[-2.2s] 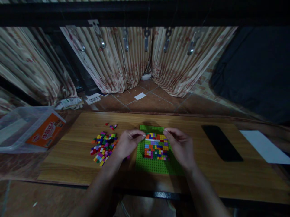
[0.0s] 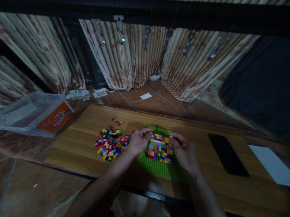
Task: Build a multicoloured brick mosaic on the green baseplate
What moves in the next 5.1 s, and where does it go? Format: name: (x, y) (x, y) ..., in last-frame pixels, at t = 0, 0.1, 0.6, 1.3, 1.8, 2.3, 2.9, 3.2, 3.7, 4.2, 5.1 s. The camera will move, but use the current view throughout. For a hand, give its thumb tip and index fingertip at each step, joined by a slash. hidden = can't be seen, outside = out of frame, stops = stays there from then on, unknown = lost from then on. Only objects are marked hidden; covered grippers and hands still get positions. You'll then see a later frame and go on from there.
small pale pink brick: (171, 136) (171, 137) (165, 139) hidden hidden hidden hidden hidden hidden hidden hidden
small magenta brick: hidden hidden hidden hidden hidden hidden hidden hidden hidden (173, 133) (166, 138)
left hand: (151, 134)/(155, 131) (153, 135)/(156, 132) (154, 136)/(157, 133) (153, 136)/(157, 133) (153, 136)/(157, 134) (136, 129)/(140, 129) (128, 139)/(132, 140) (130, 138)/(132, 138) (148, 139)/(150, 141) (150, 134)/(151, 134) (152, 138)/(153, 133)
right hand: (170, 137)/(168, 135) (171, 138)/(167, 135) (167, 140)/(164, 135) (165, 137)/(161, 130) (163, 137)/(160, 131) (170, 135)/(169, 129) (170, 135)/(169, 132) (170, 134)/(169, 132) (153, 142)/(149, 137) (175, 136)/(172, 134) (169, 138)/(166, 139)

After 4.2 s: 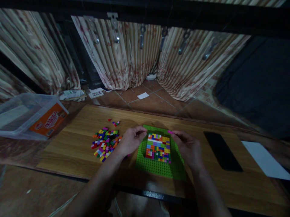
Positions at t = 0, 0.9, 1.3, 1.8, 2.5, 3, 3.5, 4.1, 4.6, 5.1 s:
small magenta brick: (170, 132) (163, 137) (163, 136) (165, 137) hidden hidden hidden hidden hidden hidden
small lime green brick: hidden hidden hidden hidden hidden hidden (153, 139) (158, 140) (172, 136) (169, 136)
left hand: (147, 134)/(149, 134) (149, 138)/(151, 133) (149, 139)/(152, 133) (146, 137)/(150, 132) (128, 144)/(133, 143) (135, 145)/(137, 147) (153, 142)/(155, 138) (158, 144)/(156, 144) (149, 136)/(148, 137) (148, 136)/(147, 137)
right hand: (171, 135)/(169, 133) (166, 137)/(163, 138) (166, 137)/(162, 139) (167, 137)/(164, 135) (171, 135)/(170, 134) (170, 135)/(168, 134) (158, 140)/(155, 137) (159, 140)/(158, 142) (173, 137)/(175, 134) (169, 138)/(169, 136)

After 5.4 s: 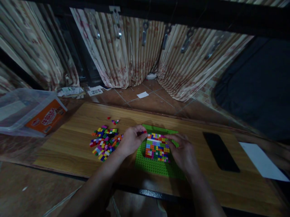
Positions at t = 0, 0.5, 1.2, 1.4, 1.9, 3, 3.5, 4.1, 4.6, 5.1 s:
small red brick: (145, 132) (145, 132) (144, 133) (145, 133) (144, 134) (155, 137) (147, 129) stops
left hand: (147, 135)/(147, 136) (146, 135)/(147, 136) (145, 136)/(146, 137) (146, 136)/(147, 138) (145, 136)/(146, 137) (158, 141)/(157, 139) (151, 134)/(149, 131) (149, 134)/(149, 132) stops
right hand: (168, 140)/(164, 138) (163, 138)/(160, 134) (164, 136)/(163, 131) (161, 136)/(160, 133) (159, 135)/(159, 134) (157, 138)/(155, 139) (177, 135)/(178, 133) (169, 138)/(167, 136) (166, 139)/(162, 137) (164, 138)/(161, 134)

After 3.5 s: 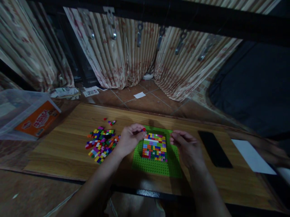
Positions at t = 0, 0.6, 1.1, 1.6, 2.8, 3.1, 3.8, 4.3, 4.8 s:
small red brick: (144, 130) (143, 130) (143, 130) (143, 130) (144, 131) (146, 132) (153, 140) (173, 132) (172, 134)
left hand: (147, 134)/(146, 132) (146, 134)/(146, 132) (145, 134)/(145, 132) (145, 134)/(145, 132) (146, 135)/(147, 133) (148, 136)/(149, 134) (157, 145)/(157, 137) (153, 142)/(155, 138) (149, 137)/(151, 133)
right hand: (173, 134)/(174, 132) (165, 138)/(164, 136) (163, 139)/(159, 137) (161, 138)/(158, 134) (160, 135)/(158, 135) (163, 134)/(159, 133) (154, 141)/(152, 143) (174, 133)/(174, 130) (173, 133)/(170, 134)

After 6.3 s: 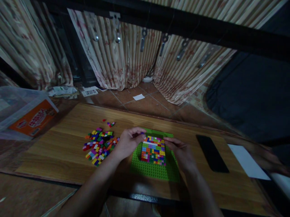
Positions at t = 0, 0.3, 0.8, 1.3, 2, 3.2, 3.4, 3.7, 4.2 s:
small purple brick: (144, 133) (143, 133) (143, 133) (144, 134) (149, 137) (163, 138) stops
left hand: (146, 137)/(148, 134) (146, 137)/(147, 134) (146, 137)/(148, 134) (146, 138)/(148, 135) (152, 140)/(152, 137) (148, 135)/(150, 134) stops
right hand: (164, 142)/(164, 139) (163, 142)/(161, 141) (161, 141)/(161, 139) (159, 141)/(159, 138) (168, 138)/(167, 134) (164, 139)/(161, 138) (163, 139)/(160, 139) (164, 139)/(160, 140) (164, 140)/(160, 141)

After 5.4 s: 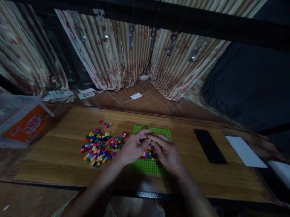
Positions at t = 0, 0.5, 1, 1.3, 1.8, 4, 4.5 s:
left hand: (152, 141)/(154, 132) (151, 142)/(155, 133) (141, 135)/(143, 131) (142, 136)/(144, 132) (141, 136)/(144, 133) (98, 121)/(100, 117) (89, 122)/(93, 118)
right hand: (154, 143)/(147, 138) (158, 142)/(154, 140) (164, 139)/(162, 138) (161, 139)/(159, 138) (160, 139)/(160, 136) unknown

